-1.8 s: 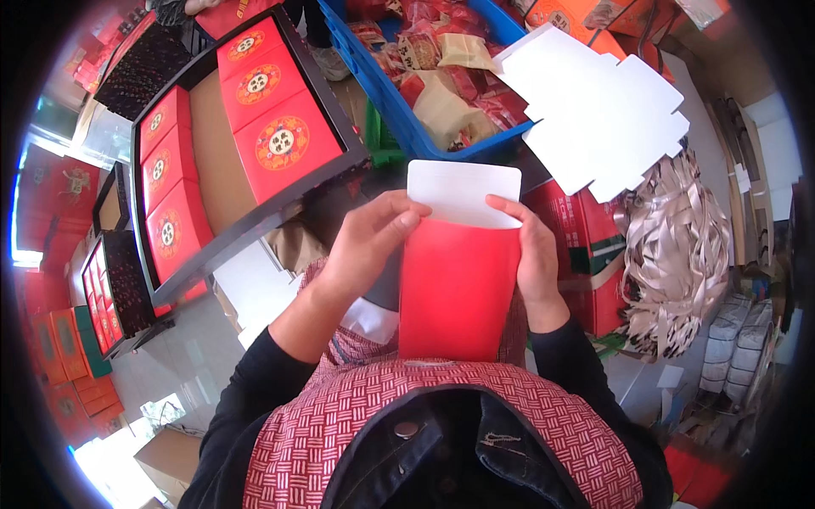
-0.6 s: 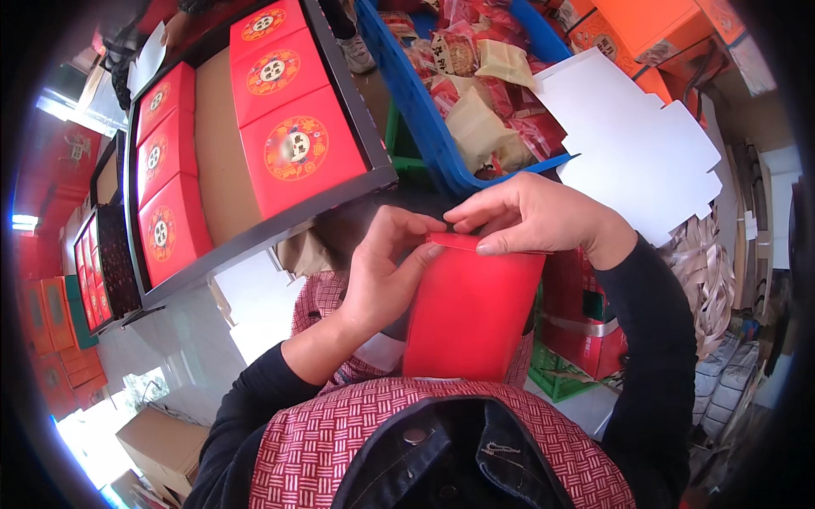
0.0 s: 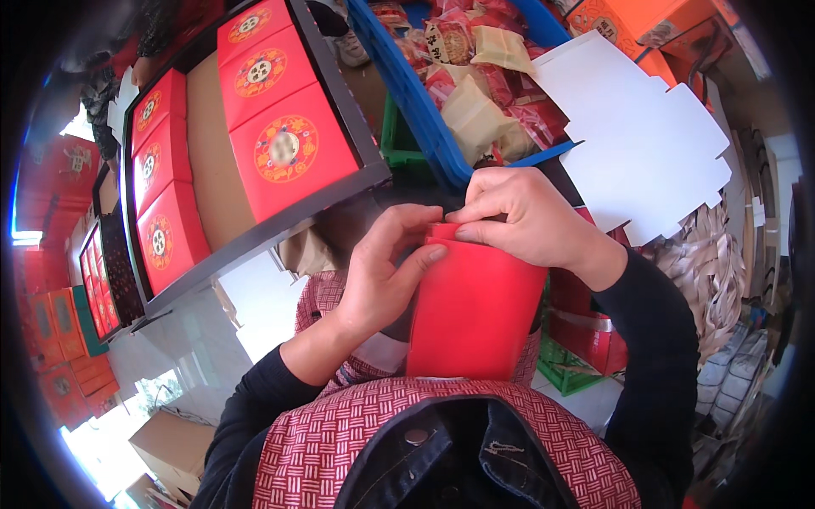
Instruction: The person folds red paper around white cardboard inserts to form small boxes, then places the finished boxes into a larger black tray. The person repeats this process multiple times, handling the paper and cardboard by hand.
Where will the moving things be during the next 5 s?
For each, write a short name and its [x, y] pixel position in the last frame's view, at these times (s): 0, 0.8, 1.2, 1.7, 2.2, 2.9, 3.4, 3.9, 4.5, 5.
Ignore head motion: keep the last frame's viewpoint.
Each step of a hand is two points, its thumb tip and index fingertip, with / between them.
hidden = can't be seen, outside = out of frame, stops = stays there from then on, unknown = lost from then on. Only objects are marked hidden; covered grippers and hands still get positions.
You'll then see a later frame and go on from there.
left hand: [439, 250]/[432, 214] [431, 251]/[432, 236] [458, 266]/[473, 243] [468, 272]/[476, 245] [474, 272]/[469, 234] [473, 269]/[455, 251] [470, 268]/[453, 252] [470, 268]/[453, 252] [448, 283]/[439, 227] [449, 277]/[442, 240]
right hand: [467, 234]/[459, 223] [550, 233]/[538, 220] [524, 230]/[517, 223] [500, 223]/[510, 227] [497, 242]/[485, 227] [539, 247]/[530, 221] [546, 246]/[542, 234] [532, 247]/[531, 245] [481, 247]/[475, 239] [467, 242]/[451, 232]

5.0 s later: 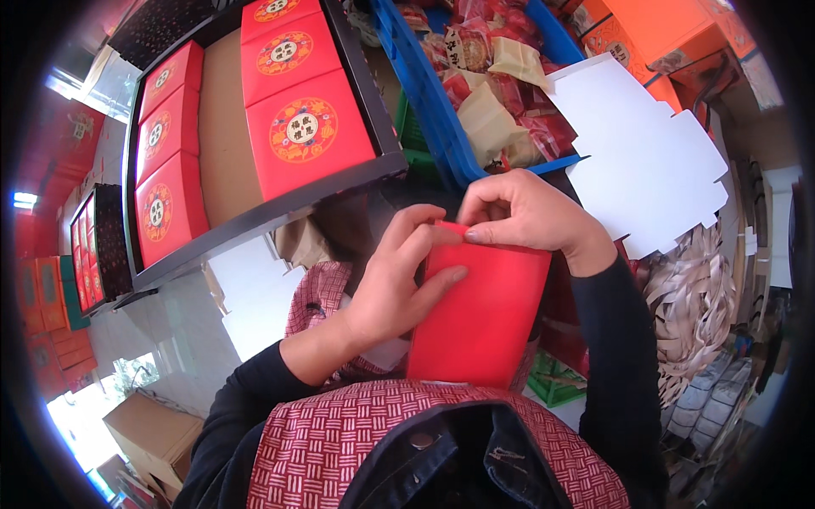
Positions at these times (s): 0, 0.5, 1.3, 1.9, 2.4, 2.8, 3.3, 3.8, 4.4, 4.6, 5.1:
red printed gift box: [476, 309] [474, 308] [471, 312] [469, 308] [465, 124] [365, 157] [244, 119] [245, 125] [281, 133] [289, 138] [290, 132]
large black tray: [242, 130] [242, 130] [242, 130] [242, 130] [242, 130] [242, 130] [240, 111] [230, 112] [181, 143] stops
left hand: [456, 274]/[452, 235] [449, 262]/[442, 243] [439, 252]/[442, 233] [454, 255]/[452, 243] [291, 243]/[360, 195] [251, 260]/[258, 202] [188, 164]/[174, 144] [181, 173]/[186, 144] [192, 150]/[185, 115] [191, 134]/[188, 108] [208, 104]/[218, 79]
right hand: [476, 240]/[461, 229] [474, 240]/[449, 223] [568, 208]/[535, 206] [559, 273]/[557, 237] [489, 330]/[476, 275] [368, 281]/[361, 234] [351, 118]/[378, 78] [367, 99]/[386, 74] [190, 138]/[189, 117] [198, 145]/[193, 109] [200, 134]/[193, 102]

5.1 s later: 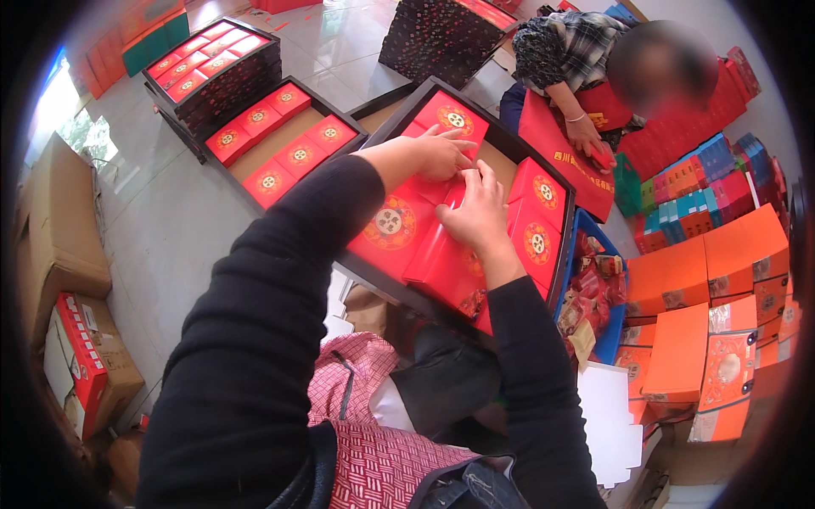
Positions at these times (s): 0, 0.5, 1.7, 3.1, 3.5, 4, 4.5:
red printed gift box: [455, 255] [465, 256] [481, 272] [461, 271] [446, 247] [406, 202] [454, 214]
red and white folding box: [609, 424] [609, 424] [609, 424] [609, 424] [609, 424] [609, 424] [606, 447]
large black tray: [456, 210] [456, 210] [456, 210] [456, 229] [476, 224] [482, 211] [474, 231]
left hand: [452, 180]/[470, 173] [450, 182]/[467, 184] [434, 248]/[451, 257] [460, 151]/[442, 146] [495, 213]/[486, 186] [471, 195]/[477, 158] [492, 398]/[513, 401]
right hand: [445, 205]/[462, 179] [429, 252]/[439, 251] [481, 260]/[480, 259] [557, 293]/[559, 299] [546, 294]/[546, 308] [543, 293]/[544, 296] [557, 459]/[566, 453]

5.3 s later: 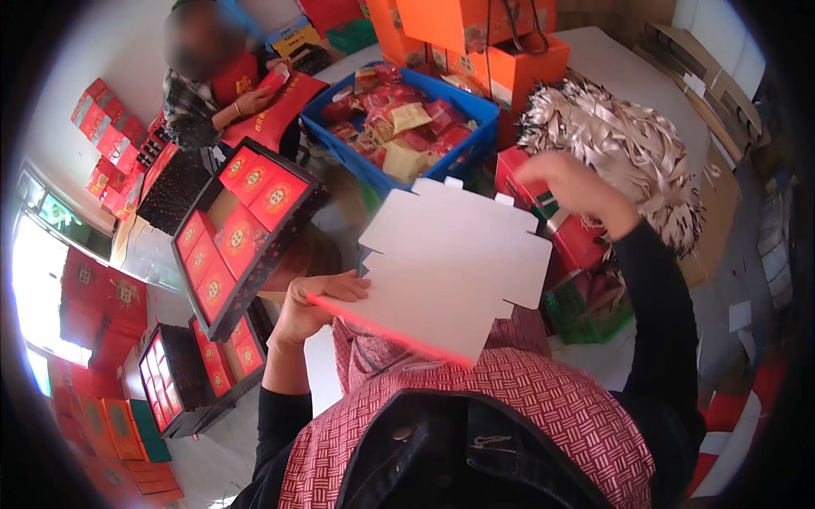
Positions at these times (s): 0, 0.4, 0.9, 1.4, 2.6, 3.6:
red and white folding box: [446, 270] [431, 267] [385, 253] [365, 240] [347, 248] [335, 242]
left hand: [350, 314]/[353, 304] [389, 293]/[393, 278] [398, 293]/[385, 267] [399, 278]/[395, 263] [369, 254]/[384, 257] [362, 251]/[375, 254]
right hand: [536, 186]/[515, 182] [459, 213]/[460, 206] [413, 218]/[412, 241] [390, 237]/[391, 239] [406, 251]/[385, 239] [398, 241]/[378, 238]

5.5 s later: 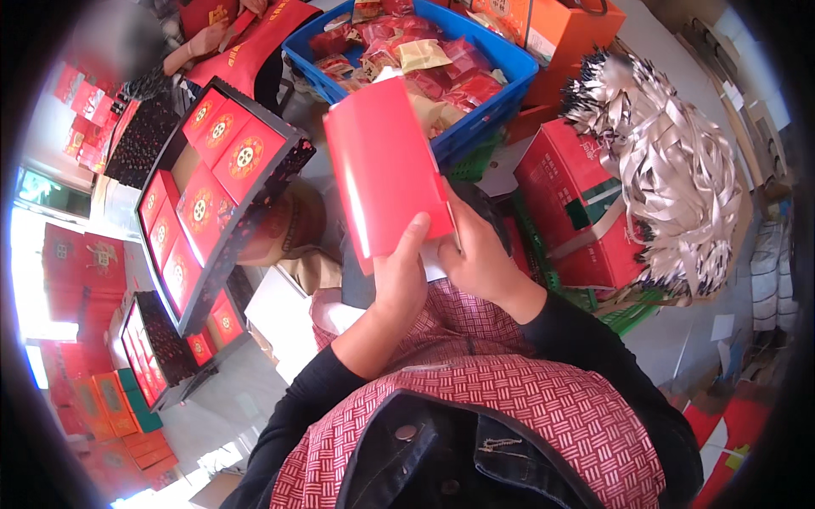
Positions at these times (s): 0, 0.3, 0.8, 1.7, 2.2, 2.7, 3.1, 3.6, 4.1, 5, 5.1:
red and white folding box: [386, 168] [388, 170] [389, 171] [376, 172] [412, 198] [415, 253] [416, 241] [404, 226] stops
left hand: [423, 221]/[413, 198] [421, 221]/[404, 192] [417, 223]/[403, 192] [415, 228]/[409, 199] [435, 291]/[437, 262] [391, 259]/[345, 207] [368, 205]/[361, 171] [347, 189]/[353, 169] [357, 188]/[337, 169] [361, 194]/[345, 160] [361, 194]/[345, 160]
right hand: [444, 226]/[443, 178] [444, 195]/[441, 169] [449, 190]/[442, 169] [431, 212]/[436, 170] [434, 202]/[430, 175] [445, 241]/[462, 177] [453, 182]/[444, 150] [431, 140]/[427, 141] [371, 158]/[369, 159] stops

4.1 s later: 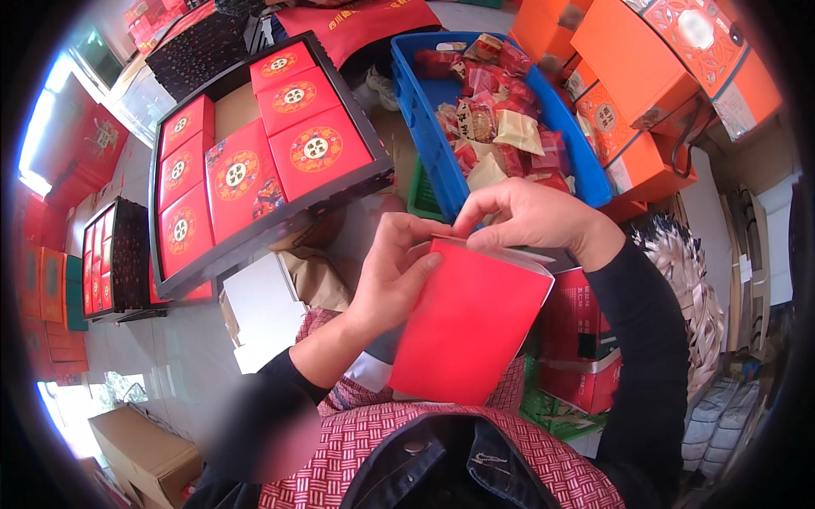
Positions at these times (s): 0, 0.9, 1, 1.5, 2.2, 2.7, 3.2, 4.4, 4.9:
red and white folding box: [469, 321] [471, 320] [470, 321] [467, 321] [464, 321] [470, 322] [475, 327] [362, 308] [388, 298]
beige snack packet: [488, 174] [488, 174] [488, 174] [488, 174] [488, 174] [488, 174] [488, 174] [491, 181] [560, 251]
left hand: [436, 257]/[426, 228] [438, 264]/[438, 223] [438, 264]/[438, 223] [427, 257]/[434, 232] [449, 261]/[446, 230] [457, 266]/[441, 212] [448, 256]/[448, 241] [302, 250]/[304, 196] [301, 289]/[302, 259]
right hand: [473, 243]/[462, 235] [471, 242]/[461, 230] [466, 242]/[462, 232] [533, 234]/[523, 227] [498, 251]/[506, 250] [479, 249]/[473, 241] [504, 235]/[493, 234] [488, 189]/[506, 176] [567, 240]/[576, 202]

